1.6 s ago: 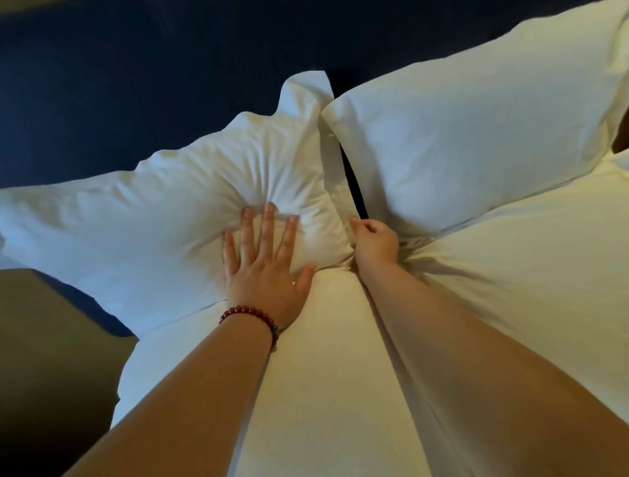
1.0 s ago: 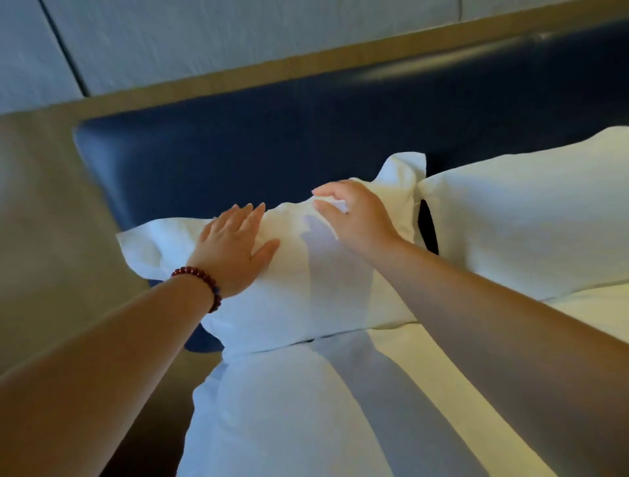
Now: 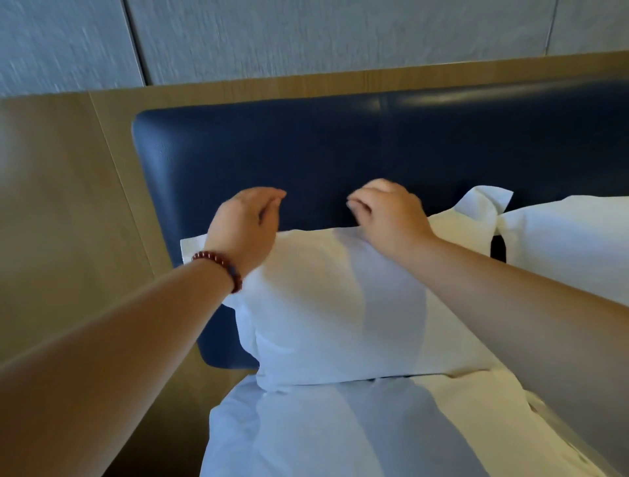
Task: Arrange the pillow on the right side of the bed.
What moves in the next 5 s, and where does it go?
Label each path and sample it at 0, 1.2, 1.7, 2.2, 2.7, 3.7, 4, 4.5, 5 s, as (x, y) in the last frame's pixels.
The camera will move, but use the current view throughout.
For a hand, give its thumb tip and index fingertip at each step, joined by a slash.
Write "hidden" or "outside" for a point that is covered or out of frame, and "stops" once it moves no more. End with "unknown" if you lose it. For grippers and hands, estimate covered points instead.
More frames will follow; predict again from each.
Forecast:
white pillow with flanged edge: (349, 300) (343, 307) (345, 311) (345, 312) (366, 303) (358, 296) (360, 293) (354, 290) (354, 290)
white pillow with flanged edge: (393, 438) (393, 438) (393, 438) (393, 438) (393, 438) (393, 438) (393, 438) (393, 438) outside
left hand: (273, 197)/(284, 190) (385, 258)/(372, 234) (462, 224)/(436, 200) (449, 248)/(429, 217) (256, 261)/(248, 239) (218, 314)/(219, 321) (245, 374)/(242, 361) (254, 403)/(262, 415) (236, 470)/outside
right hand: (353, 200)/(351, 204) (471, 214)/(462, 215) (498, 193)/(494, 201) (533, 186)/(522, 202) (413, 213)/(406, 228) (278, 331)/(283, 290) (261, 381)/(267, 326) (284, 414)/(280, 378) (288, 433)/(290, 398)

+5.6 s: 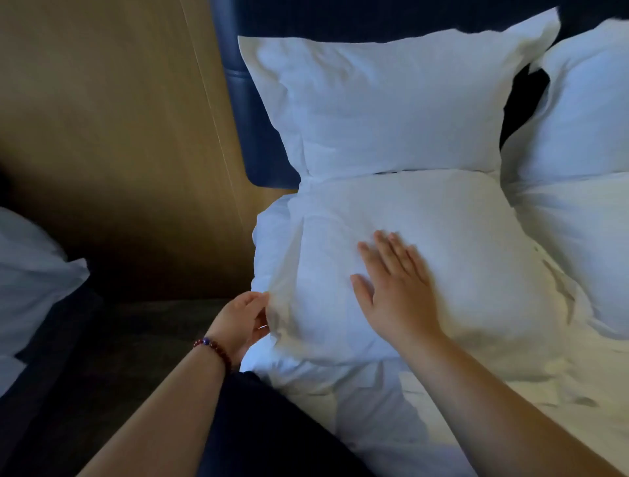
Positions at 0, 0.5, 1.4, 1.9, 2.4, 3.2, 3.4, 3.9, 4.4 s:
white pillow with flanged edge: (418, 270) (423, 279) (424, 285) (420, 278) (427, 279) (437, 281) (423, 265) (445, 278) (440, 284)
left hand: (267, 296)/(276, 304) (277, 339)/(278, 352) (265, 375)/(263, 380) (397, 408)/(396, 365) (375, 400)/(368, 398) (438, 404)/(444, 388) (521, 386)/(526, 340) (514, 369)/(513, 312) (435, 395)/(423, 350)
right hand: (361, 275)/(368, 246) (367, 349)/(375, 304) (439, 398)/(435, 398) (482, 395)/(475, 376) (530, 407)/(522, 378) (582, 383)/(593, 366) (576, 360)/(574, 371) (584, 366)/(617, 357) (470, 383)/(479, 352)

